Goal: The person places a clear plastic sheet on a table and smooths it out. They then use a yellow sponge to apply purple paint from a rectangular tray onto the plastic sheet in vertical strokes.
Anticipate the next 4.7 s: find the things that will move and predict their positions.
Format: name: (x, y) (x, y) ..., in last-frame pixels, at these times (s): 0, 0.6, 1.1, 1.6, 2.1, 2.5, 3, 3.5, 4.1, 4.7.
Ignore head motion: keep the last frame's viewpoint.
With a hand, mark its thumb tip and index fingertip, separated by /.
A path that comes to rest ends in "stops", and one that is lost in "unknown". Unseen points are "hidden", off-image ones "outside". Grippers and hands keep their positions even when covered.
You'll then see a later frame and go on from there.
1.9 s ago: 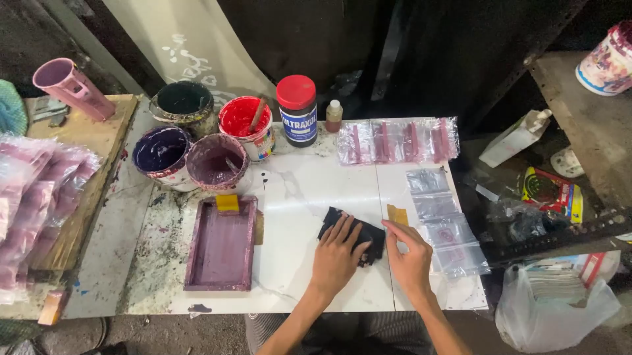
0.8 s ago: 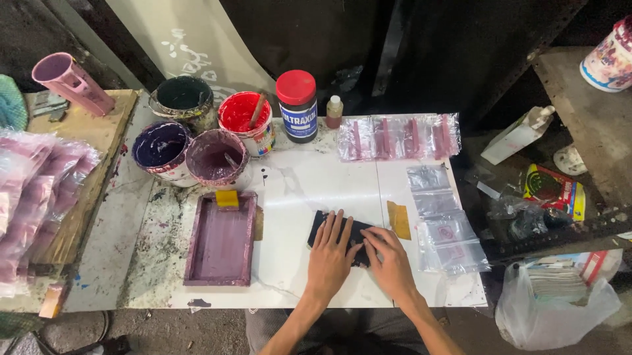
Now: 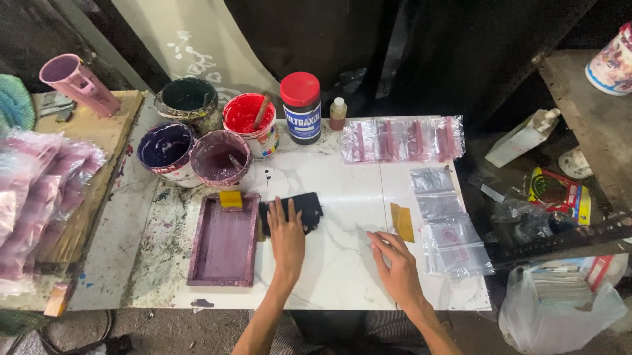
black cloth: (291, 214) (295, 231) (342, 247) (366, 223) (321, 180) (306, 169) stops
left hand: (300, 217)/(290, 199) (305, 235)/(294, 218) (352, 252)/(347, 232) (368, 230)/(372, 223) (328, 182)/(320, 169) (311, 169)/(308, 158) (334, 192)/(335, 172) (362, 216)/(368, 196) (374, 224)/(380, 202) (384, 227)/(391, 208)
right hand: (374, 248)/(368, 233) (376, 254)/(369, 239) (374, 252)/(368, 235) (392, 247)/(383, 231) (387, 248)/(379, 237) (371, 242)/(362, 232) (412, 222)/(412, 217) (440, 221)/(438, 224) (448, 231)/(441, 222) (447, 210)/(440, 198)

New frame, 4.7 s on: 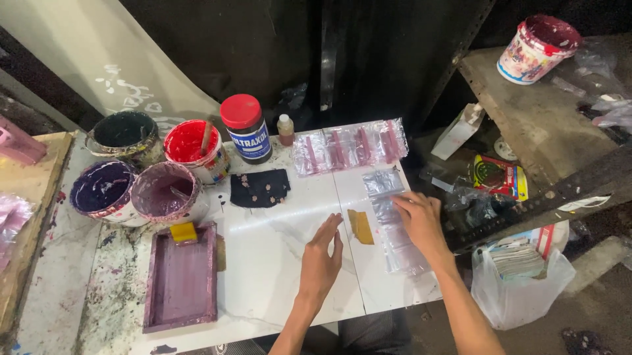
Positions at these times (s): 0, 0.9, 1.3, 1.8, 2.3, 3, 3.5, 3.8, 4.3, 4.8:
clear plastic sheet: hidden (396, 222) (395, 221) (381, 220) (349, 224) (285, 247) (279, 243) stops
left hand: (338, 236)/(342, 216) (349, 233)/(352, 216) (383, 201)/(384, 198) (352, 189)/(356, 186) (293, 207)/(296, 203) (233, 268)/(219, 261) (222, 265)/(218, 256) (231, 269)/(226, 260) stops
right hand: (397, 209)/(389, 199) (390, 199)/(390, 200) (389, 210)/(391, 212) (399, 247)/(395, 236) (400, 243)/(399, 231) (333, 238)/(346, 226) (340, 226)/(331, 219) (339, 233)/(334, 228) stops

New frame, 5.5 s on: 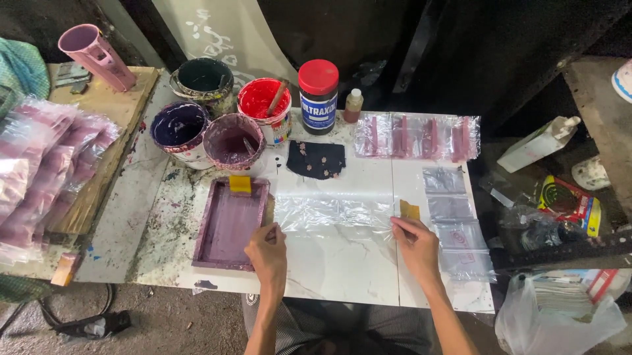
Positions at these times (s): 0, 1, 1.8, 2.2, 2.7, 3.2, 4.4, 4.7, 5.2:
left hand: (281, 230)/(276, 223) (282, 234)/(278, 226) (281, 233)/(278, 225) (277, 234)/(270, 223) (313, 228)/(304, 207) (333, 225)/(324, 203) (380, 236)/(364, 208) (399, 235)/(389, 211) (388, 241)/(377, 213)
right hand: (394, 228)/(391, 219) (397, 230)/(393, 220) (392, 231)/(390, 222) (395, 234)/(392, 223) (394, 234)/(392, 223) (396, 235)/(392, 223) (408, 224)/(406, 208) (421, 223)/(422, 205) (413, 223)/(411, 204)

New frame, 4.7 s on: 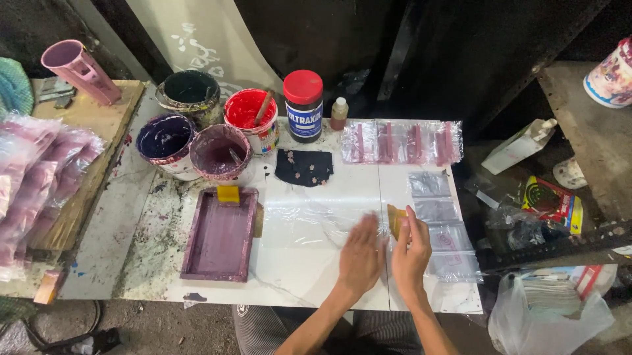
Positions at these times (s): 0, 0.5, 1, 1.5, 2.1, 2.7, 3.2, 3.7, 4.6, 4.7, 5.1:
left hand: (386, 240)/(376, 216) (376, 246)/(364, 218) (332, 236)/(337, 238) (326, 235)/(326, 217) (326, 237)/(323, 215) (291, 234)/(290, 209) (274, 240)/(273, 203) (278, 235)/(277, 205) (353, 264)/(359, 257) (343, 251)/(338, 235) (346, 256)/(334, 232)
right hand: (406, 226)/(407, 209) (399, 227)/(396, 208) (336, 255)/(332, 229) (369, 241)/(374, 217) (381, 243)/(393, 221) (367, 232)/(376, 208) (285, 277)/(274, 261) (300, 285)/(283, 276) (365, 233)/(353, 219) stops

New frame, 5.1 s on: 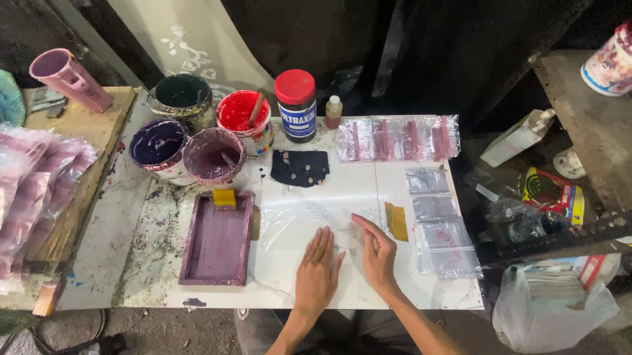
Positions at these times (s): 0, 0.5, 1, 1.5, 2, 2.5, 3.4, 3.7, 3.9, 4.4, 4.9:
left hand: (344, 256)/(332, 232) (288, 236)/(304, 246) (268, 245)/(284, 231) (281, 239)/(294, 226) (284, 224)/(273, 203) (285, 233)/(272, 212) (255, 266)/(251, 241) (255, 270)/(252, 240) (256, 275)/(254, 241) (263, 263)/(260, 235) (332, 276)/(344, 271)
right hand: (367, 231)/(353, 218) (316, 285)/(300, 268) (302, 285)/(289, 283) (315, 274)/(300, 264) (326, 249)/(324, 226) (312, 250)/(314, 222) (275, 259)/(263, 246) (287, 280)/(264, 281) (289, 249)/(280, 230) (294, 261)/(282, 256) (350, 232)/(335, 235)

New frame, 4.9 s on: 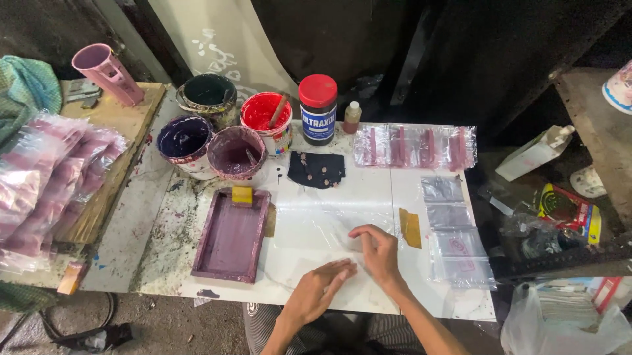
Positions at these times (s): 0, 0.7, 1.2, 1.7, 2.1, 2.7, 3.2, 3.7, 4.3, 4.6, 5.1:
left hand: (347, 275)/(358, 271) (360, 250)/(334, 224) (371, 254)/(374, 247) (311, 237)/(308, 222) stops
right hand: (365, 234)/(350, 236) (388, 231)/(375, 221) (391, 232)/(378, 217) (336, 255)/(335, 229) (365, 237)/(364, 213) (331, 237)/(326, 217) (323, 245)/(315, 223) (340, 254)/(335, 231) (377, 244)/(367, 223) (363, 242)/(355, 223) (354, 238)/(342, 220)

